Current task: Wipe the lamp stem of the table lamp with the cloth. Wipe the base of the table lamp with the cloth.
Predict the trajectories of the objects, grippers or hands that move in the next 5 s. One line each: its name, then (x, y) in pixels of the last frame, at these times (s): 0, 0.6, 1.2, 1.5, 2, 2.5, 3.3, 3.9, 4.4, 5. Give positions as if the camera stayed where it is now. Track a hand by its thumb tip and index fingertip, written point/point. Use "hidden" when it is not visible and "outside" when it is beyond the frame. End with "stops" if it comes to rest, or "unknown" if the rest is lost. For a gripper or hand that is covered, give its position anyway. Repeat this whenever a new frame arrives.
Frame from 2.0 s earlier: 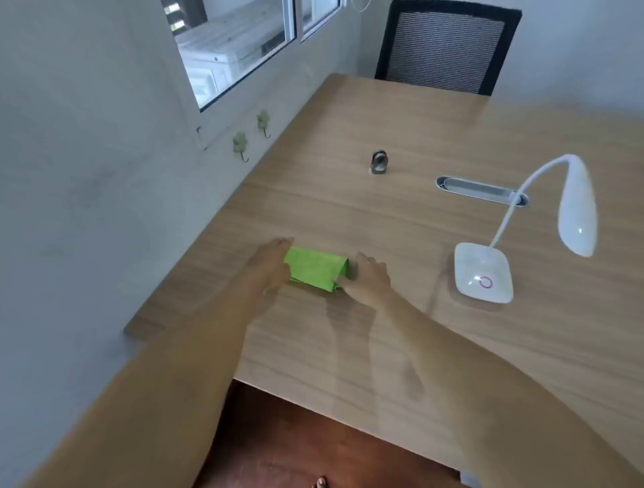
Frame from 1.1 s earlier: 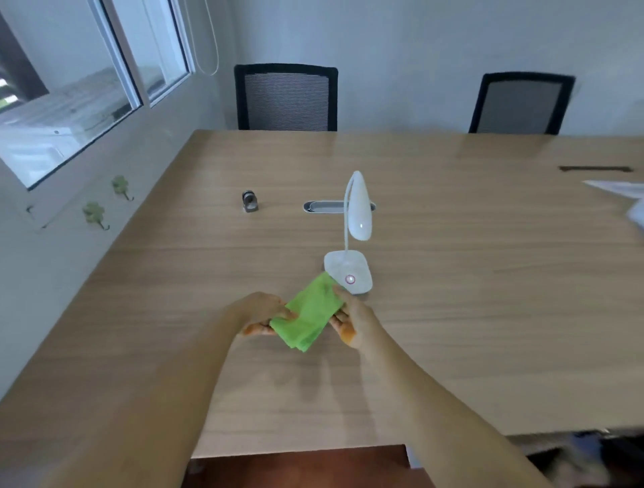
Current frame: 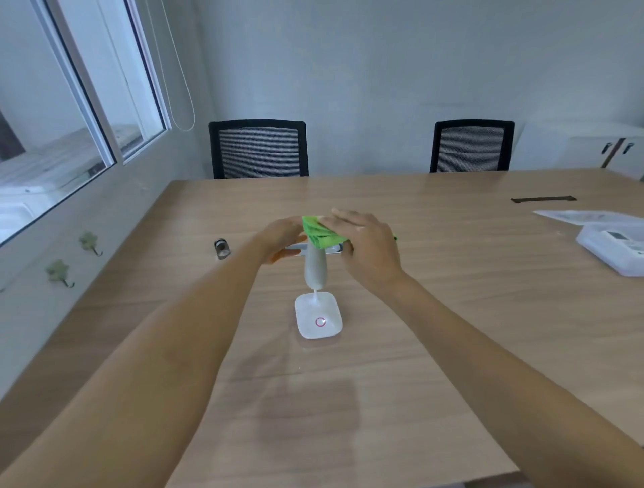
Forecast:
green cloth: (324, 232) (327, 294) (313, 311) (321, 240) (320, 269) (324, 301) (356, 299) (327, 307) (324, 319) (328, 314)
left hand: (316, 226)/(323, 227) (321, 221)/(323, 223) (319, 221)/(322, 223) (319, 226)/(322, 226) (320, 222)/(322, 225) (320, 221)/(321, 223) (315, 216)/(315, 221) (303, 338)/(295, 306) (303, 332)/(299, 303) (302, 337)/(300, 302)
right hand: (354, 243)/(322, 217) (371, 301)/(325, 282) (342, 316)/(303, 308) (352, 251)/(318, 236) (350, 279)/(314, 264) (344, 305)/(312, 297) (387, 319)/(362, 287) (346, 314)/(331, 300) (350, 323)/(327, 310) (350, 314)/(326, 303)

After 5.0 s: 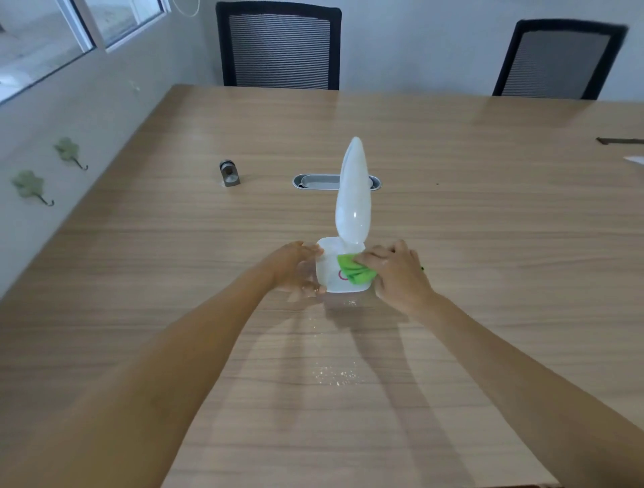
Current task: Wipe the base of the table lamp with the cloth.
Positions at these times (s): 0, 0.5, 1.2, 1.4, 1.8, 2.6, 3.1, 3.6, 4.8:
green cloth: (355, 269) (362, 285) (330, 259) (337, 277) (354, 270) (359, 266) (365, 249) (361, 254) (373, 262)
right hand: (383, 272)/(354, 254) (393, 290)/(359, 275) (350, 264)/(327, 245) (360, 278)/(330, 265) (380, 281)/(352, 265) (363, 289)/(357, 251) (373, 268)/(364, 240) (367, 270)/(357, 247) (379, 287)/(371, 260)

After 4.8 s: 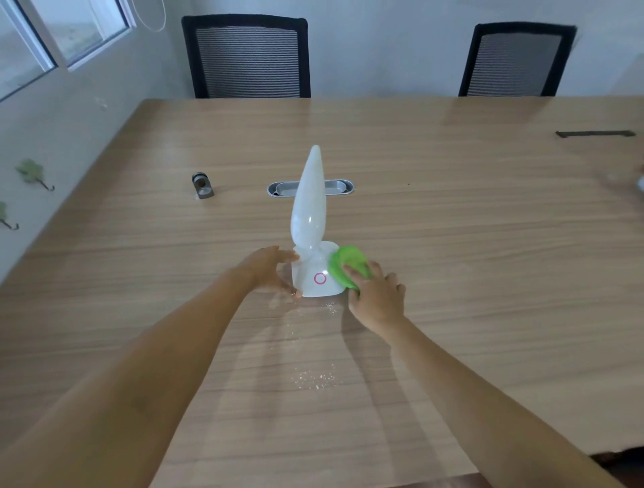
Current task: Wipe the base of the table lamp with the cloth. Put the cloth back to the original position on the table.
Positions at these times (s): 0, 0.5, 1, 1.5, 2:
green cloth: (347, 265) (346, 277) (308, 297) (221, 307) (107, 333)
left hand: (296, 295)/(295, 253) (297, 298)/(293, 256) (291, 278)/(294, 281) (186, 290)/(193, 283) (63, 345)/(74, 330)
right hand: (354, 289)/(345, 263) (360, 303)/(348, 269) (318, 329)/(326, 279) (254, 323)/(261, 297) (132, 332)/(149, 318)

